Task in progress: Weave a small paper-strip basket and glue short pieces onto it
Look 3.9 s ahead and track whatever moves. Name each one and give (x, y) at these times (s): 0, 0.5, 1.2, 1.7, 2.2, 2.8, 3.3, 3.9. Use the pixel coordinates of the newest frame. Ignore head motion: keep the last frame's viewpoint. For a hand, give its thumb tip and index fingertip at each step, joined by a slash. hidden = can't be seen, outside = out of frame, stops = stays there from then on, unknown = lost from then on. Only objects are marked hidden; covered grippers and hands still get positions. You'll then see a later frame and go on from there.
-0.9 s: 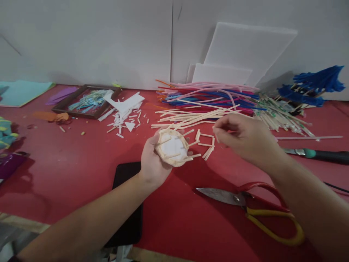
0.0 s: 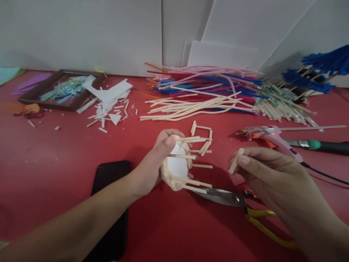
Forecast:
small woven cream basket with white base: (177, 163) (179, 166) (180, 169) (180, 170) stops
short cream stick piece: (236, 161) (229, 170) (221, 174) (219, 175) (219, 176) (220, 175) (220, 176) (222, 178)
left hand: (181, 136)/(180, 139) (185, 136)/(184, 143) (187, 139)/(187, 146) (187, 138)/(189, 146) stops
right hand: (236, 157)/(235, 160) (229, 164)/(227, 173) (218, 167)/(222, 176) (215, 169)/(222, 178) (213, 170)/(225, 182) (214, 169)/(224, 181) (213, 171)/(227, 183) (216, 171)/(226, 183)

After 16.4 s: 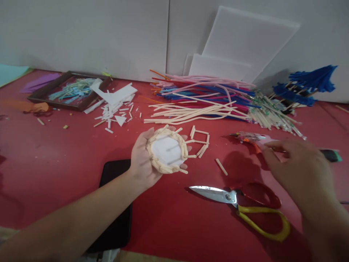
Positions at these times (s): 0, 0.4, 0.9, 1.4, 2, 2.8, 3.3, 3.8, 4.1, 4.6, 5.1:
small woven cream basket with white base: (167, 151) (168, 151) (173, 155) (176, 157) (175, 157) (176, 158) (177, 158) (176, 158) (177, 159) (176, 158) (174, 155)
short cream stick piece: (221, 167) (221, 163) (223, 166) (225, 158) (220, 169) (225, 163) (223, 179) (232, 175) (223, 178) (203, 174) (204, 173)
left hand: (156, 130)/(171, 129) (157, 130)/(173, 130) (163, 132)/(182, 134) (168, 134)/(186, 137) (167, 133)/(186, 136) (167, 134)/(185, 137) (171, 133)/(187, 138) (171, 134)/(187, 138) (173, 135)/(187, 139) (173, 135)/(184, 138) (169, 133)/(183, 136)
right hand: (258, 150)/(259, 155) (222, 162)/(224, 169) (221, 168)/(224, 165) (224, 158)/(225, 159) (219, 167)/(220, 164) (222, 163)/(219, 166) (221, 176)/(219, 175) (222, 179)/(230, 178) (218, 179)/(222, 182) (216, 168)/(216, 171) (207, 172)/(204, 176)

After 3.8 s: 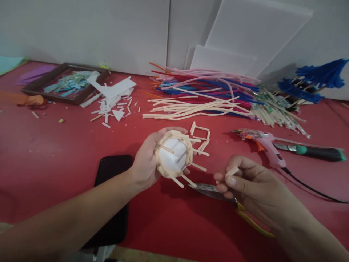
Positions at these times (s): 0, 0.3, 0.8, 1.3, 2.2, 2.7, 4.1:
small woven cream basket with white base: (174, 154) (175, 155) (173, 154) (172, 152) (182, 161) (182, 162) (178, 158)
short cream stick piece: (232, 172) (222, 176) (202, 171) (202, 170) (220, 161) (217, 162) (211, 169)
left hand: (169, 129)/(185, 134) (171, 130)/(185, 134) (171, 129)/(183, 134) (167, 128)/(182, 131) (185, 136)/(188, 141) (186, 137)/(189, 141) (179, 132)/(183, 136)
right hand: (222, 176)/(229, 176) (217, 176)/(222, 179) (215, 166)/(215, 168) (206, 169)/(202, 174) (220, 162)/(222, 169) (217, 161)/(220, 170) (245, 157)/(242, 158)

